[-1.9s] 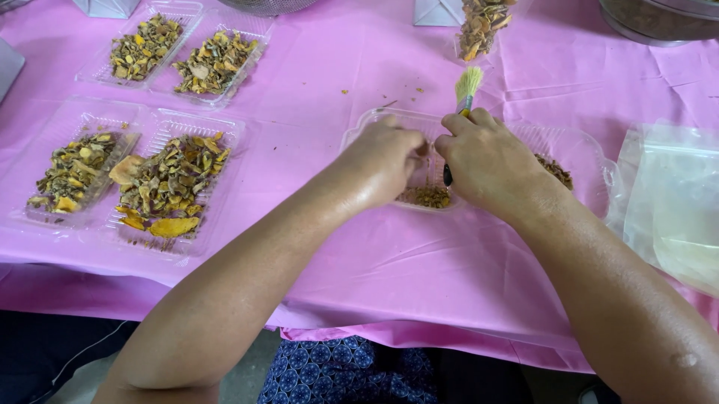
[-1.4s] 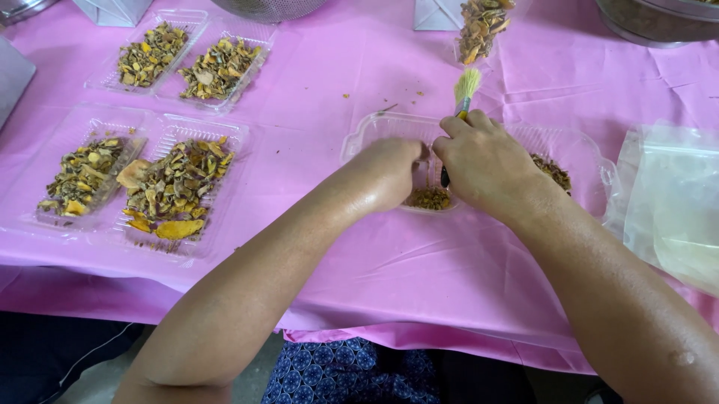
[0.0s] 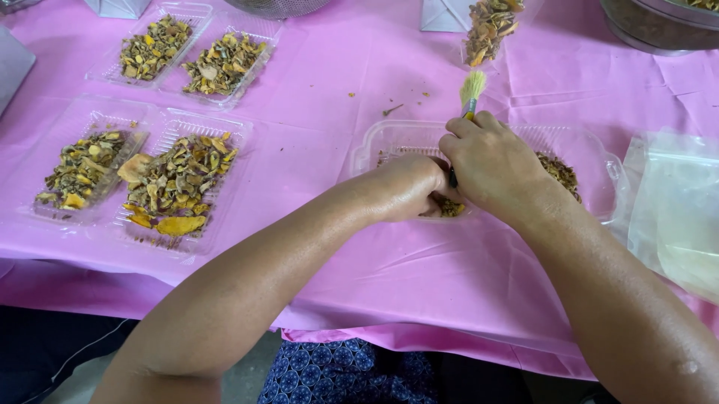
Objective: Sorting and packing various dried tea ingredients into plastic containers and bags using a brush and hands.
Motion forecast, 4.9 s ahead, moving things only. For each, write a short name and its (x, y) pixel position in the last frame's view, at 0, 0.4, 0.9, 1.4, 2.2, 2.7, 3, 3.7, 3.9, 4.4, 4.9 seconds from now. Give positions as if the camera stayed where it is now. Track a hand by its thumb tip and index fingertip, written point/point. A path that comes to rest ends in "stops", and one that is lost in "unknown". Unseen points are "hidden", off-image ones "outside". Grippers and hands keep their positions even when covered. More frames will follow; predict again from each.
yellow-handled brush: (467, 118) (468, 117) (472, 118) (471, 119) (472, 128) (468, 126) (468, 127) (467, 128) (472, 128) (483, 98) (521, 118)
pinch of fine tea crumbs: (448, 205) (450, 205) (449, 205) (454, 208) (458, 207) hidden hidden hidden hidden (418, 154) (415, 141)
left hand: (449, 217)/(456, 204) (448, 219)/(459, 207) (450, 221)/(466, 209) (456, 207)/(456, 207) (456, 212)/(468, 202) (464, 198)/(460, 203) (460, 206)/(454, 205) (465, 201)/(465, 219) (474, 193)/(470, 202) (424, 159)/(427, 144) (415, 149)/(415, 140)
right hand: (450, 163)/(460, 158) (455, 152)/(462, 162) (463, 154)/(466, 163) (459, 160)/(464, 159) (455, 151)/(450, 136) (468, 149)/(451, 145) (463, 150)/(448, 145) (462, 151)/(449, 145) (469, 145)/(452, 142) (461, 117)/(455, 107) (510, 93)/(499, 108)

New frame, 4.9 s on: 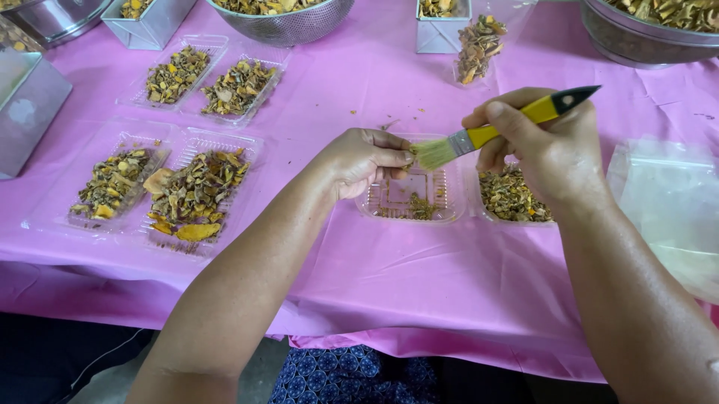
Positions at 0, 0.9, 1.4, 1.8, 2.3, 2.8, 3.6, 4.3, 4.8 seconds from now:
yellow-handled brush: (500, 128) (611, 78) (596, 80) (578, 87) (568, 91) (561, 93) (561, 94) (578, 86) (621, 73)
left hand: (411, 159)/(412, 152) (524, 174)/(544, 182) (522, 170)/(536, 172) (399, 197)/(417, 196) (396, 198)/(417, 204) (403, 211)/(430, 211) (402, 210)/(405, 193) (424, 165)/(430, 177) (517, 158)/(544, 170)
right hand: (489, 106)/(480, 120) (618, 51)/(599, 62) (597, 60)/(578, 67) (581, 63)/(562, 74) (570, 68)/(554, 79) (557, 70)/(541, 83) (555, 73)/(538, 85) (578, 63)/(562, 75) (625, 47)/(605, 63)

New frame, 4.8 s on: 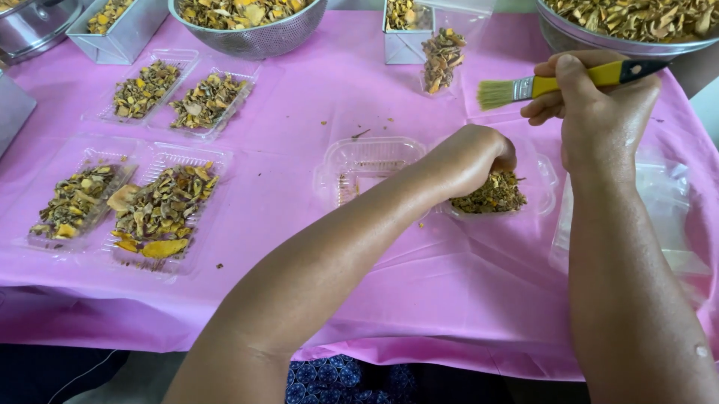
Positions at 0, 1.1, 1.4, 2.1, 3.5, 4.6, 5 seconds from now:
yellow-handled brush: (562, 82) (533, 94) (532, 94) (539, 93) (422, 158) (443, 180) (421, 173)
clear clamshell container with fine tea bits: (436, 177) (436, 177) (436, 177) (436, 177) (434, 191) (418, 180) (413, 186)
left hand: (480, 164)/(507, 175) (401, 192)/(397, 202) (378, 203)/(395, 207) (436, 160)/(442, 146) (333, 181)/(336, 175) (324, 188)/(335, 177) (324, 186)/(335, 179)
right hand: (563, 58)/(547, 73) (529, 71)/(518, 82) (527, 72)/(514, 84) (535, 69)/(523, 83) (415, 156)/(402, 143) (432, 190)/(410, 172) (417, 171)/(401, 157)

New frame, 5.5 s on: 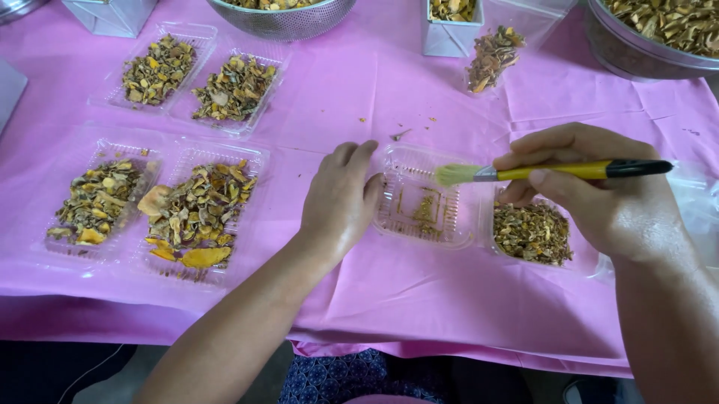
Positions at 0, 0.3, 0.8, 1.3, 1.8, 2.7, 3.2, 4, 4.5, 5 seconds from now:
yellow-handled brush: (539, 172) (579, 189) (628, 198) (668, 188) (468, 229) (431, 233) (402, 203) (395, 168) (381, 176) (381, 176)
small clear zip bag: hidden hidden hidden hidden hidden hidden (664, 218) outside (568, 71) (499, 85)
left hand: (376, 179)/(376, 146) (424, 235)/(420, 227) (425, 220)/(419, 219) (509, 219)/(566, 221) (403, 253)/(430, 242) (424, 230)/(434, 199) (379, 229)/(408, 209) (395, 178)/(403, 145) (555, 192)/(530, 44) (482, 170)/(480, 20)
right hand: (529, 175)/(513, 155) (556, 186)/(545, 163) (595, 192)/(587, 167) (637, 184)/(621, 159) (454, 238)/(442, 220) (649, 197)/(656, 166) (676, 189)/(677, 170) outside (633, 96)/(642, 91) (514, 109)/(533, 59)

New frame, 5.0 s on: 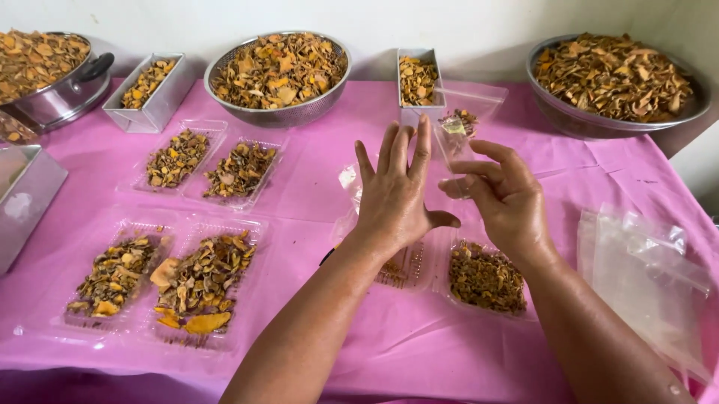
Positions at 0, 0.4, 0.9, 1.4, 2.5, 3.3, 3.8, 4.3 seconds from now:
small clear zip bag: (452, 163) (460, 179) (462, 187) (466, 197) (462, 198) (479, 210) (471, 201) (474, 203)
left hand: (453, 230)/(426, 119) (450, 231)/(439, 131) (459, 236)/(449, 137) (466, 248)/(461, 145) (471, 243)/(465, 148) (465, 229)/(486, 167) (455, 229)/(459, 160) (463, 235)/(459, 160)
right hand: (467, 180)/(474, 142) (484, 172)/(474, 157) (481, 185)/(465, 180) (483, 195)/(479, 198) (459, 221)/(472, 193) (472, 197)/(467, 189) (493, 192)/(499, 162) (475, 234)/(458, 228)

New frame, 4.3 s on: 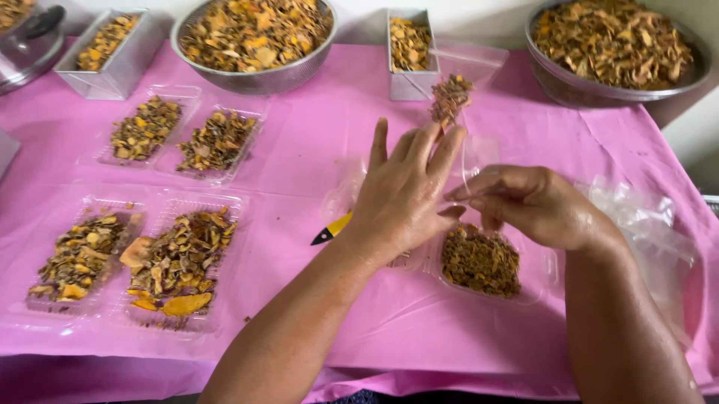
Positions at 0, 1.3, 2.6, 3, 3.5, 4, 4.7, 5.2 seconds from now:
small clear zip bag: (472, 174) (467, 179) (445, 187) (440, 179) (448, 178) (448, 186) (462, 195) (461, 193)
pinch of dried tea pieces: hidden hidden hidden (475, 226) (488, 207) (476, 214) (485, 182) (466, 206)
left hand: (459, 208)/(458, 126) (449, 209)/(463, 138) (427, 227)/(448, 138) (426, 224)/(441, 132) (434, 216)/(437, 133) (436, 223)/(437, 144) (428, 219)/(455, 156) (453, 226)/(456, 152)
right hand: (473, 207)/(455, 201) (534, 230)/(523, 208) (465, 253)/(448, 226) (464, 242)/(457, 213) (483, 217)/(482, 192) (483, 223)/(481, 202) (477, 193)/(485, 169) (489, 189)/(479, 165)

